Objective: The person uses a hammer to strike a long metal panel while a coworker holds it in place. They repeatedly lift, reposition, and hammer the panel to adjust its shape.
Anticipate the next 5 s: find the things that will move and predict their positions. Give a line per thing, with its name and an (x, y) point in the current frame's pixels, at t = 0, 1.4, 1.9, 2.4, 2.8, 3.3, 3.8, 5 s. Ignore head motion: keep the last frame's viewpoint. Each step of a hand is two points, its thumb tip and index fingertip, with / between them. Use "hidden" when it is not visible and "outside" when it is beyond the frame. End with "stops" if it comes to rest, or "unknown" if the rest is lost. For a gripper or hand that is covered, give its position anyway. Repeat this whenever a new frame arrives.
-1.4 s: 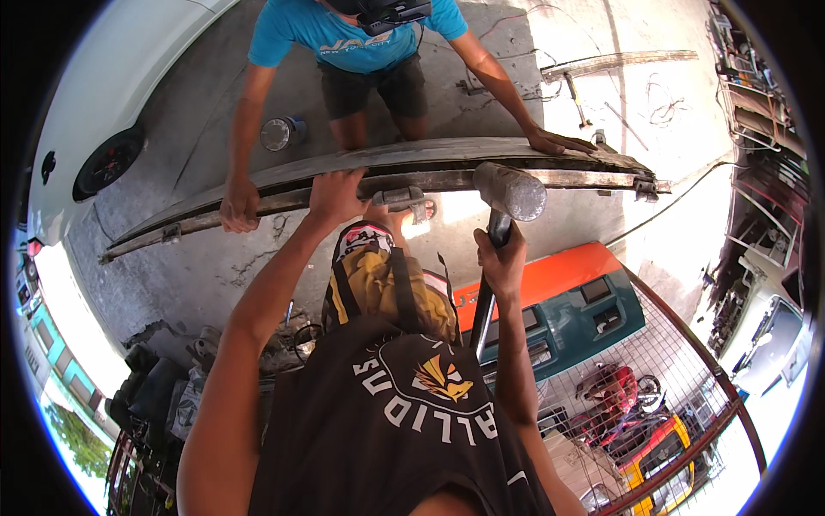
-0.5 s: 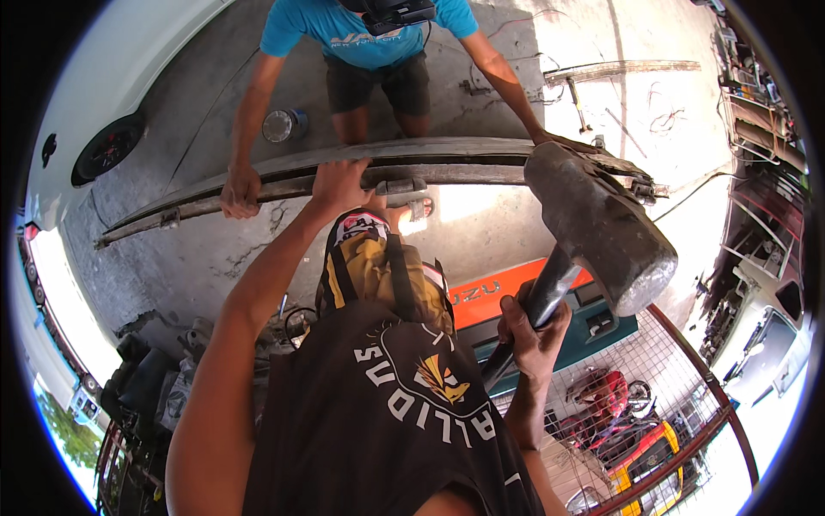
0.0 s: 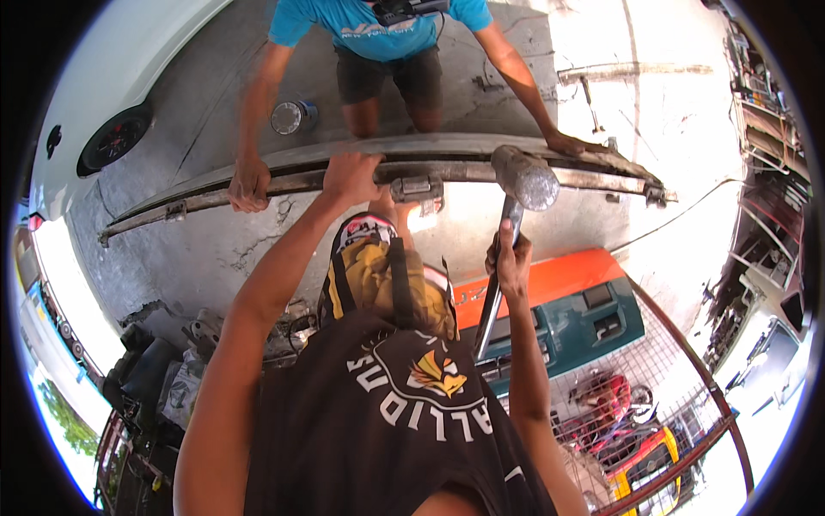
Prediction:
black-handled sledgehammer: (516, 204) (385, 266) (443, 266) (617, 254) (604, 230) (583, 234) (588, 231) (678, 203)
long hinged metal panel: (393, 164) (479, 84) (496, 96) (564, 170) (636, 171) (602, 171) (610, 174) (546, 159)
left hand: (380, 188)/(381, 160) (332, 157)/(318, 121) (329, 159)/(317, 123) (520, 166)/(493, 119) (632, 220)/(645, 184) (632, 200)/(645, 185) (637, 208)/(646, 182) (594, 175)/(605, 156)
right hand: (507, 220)/(498, 248) (370, 274)/(366, 279) (423, 279)/(418, 285) (594, 277)/(593, 281) (599, 251)/(595, 254) (582, 250)/(581, 253) (587, 250)/(586, 252) (661, 233)/(664, 237)

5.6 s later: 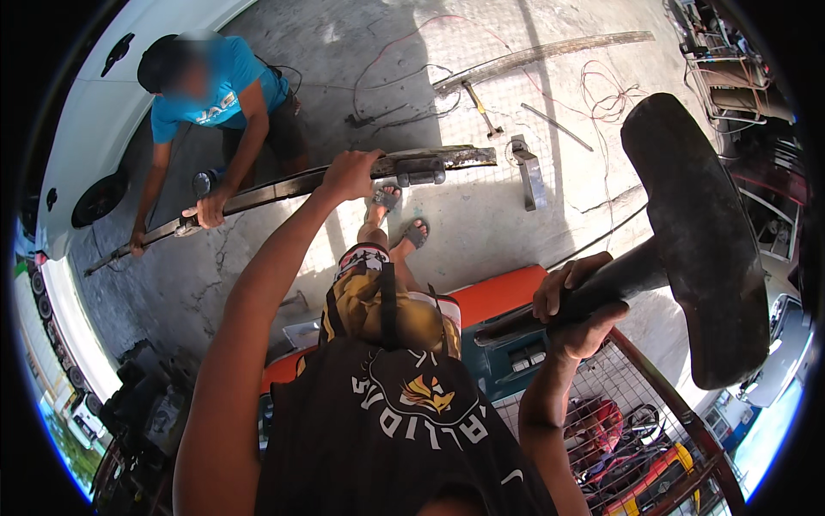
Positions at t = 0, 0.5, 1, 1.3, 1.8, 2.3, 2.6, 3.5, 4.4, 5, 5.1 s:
black-handled sledgehammer: (670, 258) (507, 170) (457, 282) (439, 314) (449, 277) (528, 237) (590, 221) (492, 239) (421, 294) (457, 260) (465, 253)
long hinged metal panel: (290, 187) (291, 185) (394, 168) (400, 159) (385, 179) (314, 190) (293, 191) (300, 182) (379, 187) stops
left hand: (364, 180)/(381, 154) (365, 178)/(377, 151) (356, 174)/(364, 152) (348, 184)/(353, 157) (356, 211)/(355, 178) (358, 199)/(371, 175) (363, 186)/(374, 168) (368, 177)/(370, 150) (350, 212)/(340, 203) (350, 214)/(348, 213) (349, 214)/(349, 215)
right hand: (612, 312)/(567, 273) (499, 196)/(488, 226) (443, 316)/(444, 318) (428, 336)/(425, 341) (439, 311)/(441, 314) (491, 291)/(502, 300) (516, 305)/(531, 299) (477, 263)/(472, 285) (416, 314)/(417, 322) (450, 280)/(452, 284) (458, 274)/(460, 277)

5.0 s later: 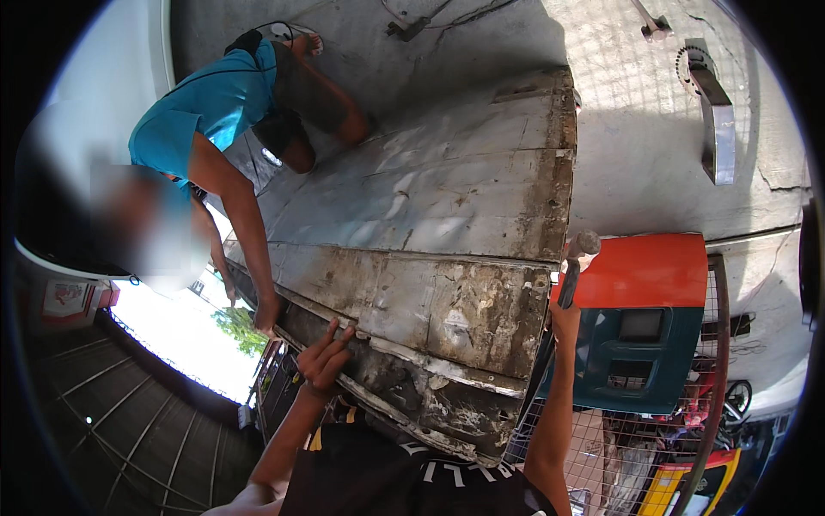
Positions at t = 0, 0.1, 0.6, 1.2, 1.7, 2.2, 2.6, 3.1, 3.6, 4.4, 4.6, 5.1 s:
black-handled sledgehammer: (574, 266) (583, 266) (625, 232) (598, 323) outside outside outside outside outside (580, 316) (570, 332) (588, 303)
long hinged metal panel: (412, 232) (416, 233) (416, 244) (351, 314) (297, 304) (292, 298) (290, 290) (296, 286) (297, 285) (300, 302) (298, 311) (308, 321)
left hand: (347, 350)/(343, 352) (346, 351)/(344, 354) (352, 362)/(349, 366) (367, 350)/(357, 331) (358, 301)/(356, 275) (359, 294)/(357, 268) (359, 285)/(346, 256) (357, 282)/(343, 249) (362, 281)/(355, 258) (359, 291)/(335, 262) (356, 297)/(334, 272) (378, 316)/(364, 293)
right hand: (551, 304)/(555, 305) (560, 304)/(564, 307) (595, 300)/(597, 303) (562, 370)/(565, 373) outside outside outside/(457, 498) outside outside/(453, 508) (565, 337)/(566, 342) (553, 344)/(552, 347) (568, 332)/(567, 337)

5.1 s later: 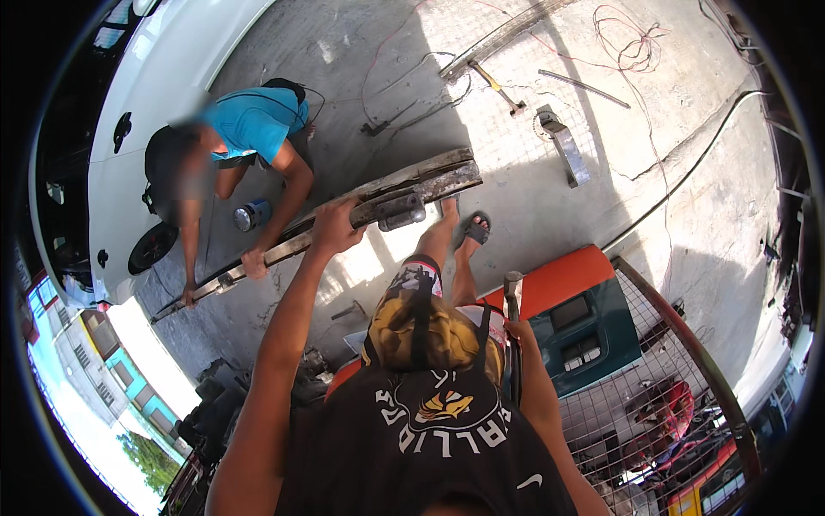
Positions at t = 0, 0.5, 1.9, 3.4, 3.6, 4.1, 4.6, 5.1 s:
black-handled sledgehammer: (513, 297) (536, 228) (545, 154) (390, 234) (391, 233) (362, 274) (206, 325) (232, 304)
long hinged metal panel: (309, 230) (308, 229) (304, 240) (259, 256) (232, 283) (201, 290) (280, 189) (280, 189)
left hand: (365, 228)/(363, 200) (376, 239)/(376, 212) (335, 217)/(337, 250) (318, 246)/(307, 231) (249, 296)/(245, 292) (201, 283)/(198, 278) (149, 368)/(145, 365) (175, 359)/(177, 355)
right hand: (505, 328)/(506, 335) (535, 253)/(538, 259) (567, 179)/(570, 182) (402, 243)/(404, 236) (404, 238)/(406, 231) (351, 270)/(356, 259) (217, 336)/(218, 331) (238, 312)/(238, 312)

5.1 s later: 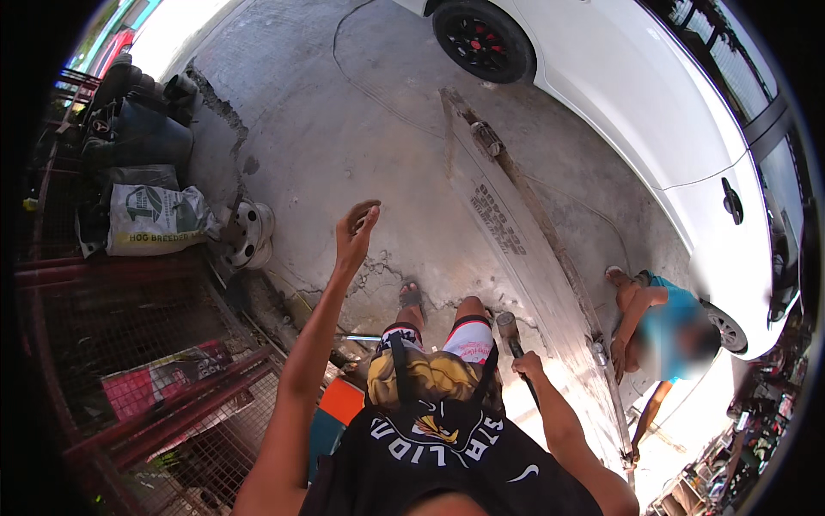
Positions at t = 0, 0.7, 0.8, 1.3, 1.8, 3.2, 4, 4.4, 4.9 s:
black-handled sledgehammer: (513, 341) (470, 328) (461, 302) (426, 124) (396, 197) (489, 129) (458, 128) (502, 156) (558, 202)
long hinged metal panel: (535, 258) (496, 261) (490, 270) (490, 305) (508, 274) (506, 223) (510, 265) (516, 264) (514, 245)
left hand: (378, 210)/(379, 203) (438, 125)/(457, 117) (438, 126)/(457, 119) (459, 110)/(468, 111) (462, 112)/(477, 109) (475, 78)/(480, 78) (480, 104)/(486, 99) (491, 116)/(493, 111) (491, 111)/(499, 105)
right hand: (513, 366)/(517, 370) (463, 359)/(461, 365) (454, 325)/(454, 332) (450, 113)/(456, 119) (361, 203)/(364, 213) (476, 130)/(452, 151) (443, 115)/(430, 136) (494, 139)/(468, 162) (557, 195)/(521, 204)

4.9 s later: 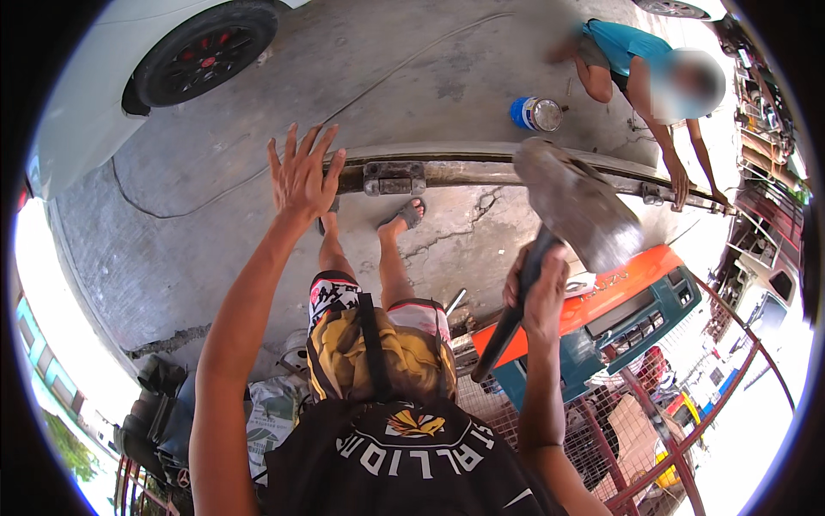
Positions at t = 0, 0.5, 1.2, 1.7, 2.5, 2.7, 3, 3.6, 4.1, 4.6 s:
black-handled sledgehammer: (557, 230) (511, 210) (577, 286) (741, 273) (689, 224) (683, 227) (675, 236) (617, 238) (695, 257) (784, 300)
long hinged metal panel: (483, 165) (537, 163) (582, 168) (570, 167) (574, 173) (567, 168) (578, 170) (633, 185) (643, 175) (638, 170)
left hand: (343, 153)/(333, 126) (335, 149)/(325, 132) (302, 144)/(297, 133) (266, 158)/(243, 138) (259, 150)/(246, 141) (254, 156)/(246, 150) (253, 156)/(246, 152) (498, 70)/(471, 53) (589, 146)/(569, 141) (575, 139)/(558, 136)
right hand: (557, 242)/(520, 260) (509, 232)/(497, 265) (564, 300)/(560, 318) (740, 291)/(719, 284) (688, 227)/(671, 238) (677, 230)/(665, 242) (656, 234)/(658, 243) (605, 249)/(604, 253) (685, 266)/(684, 269) (773, 287)/(774, 290)

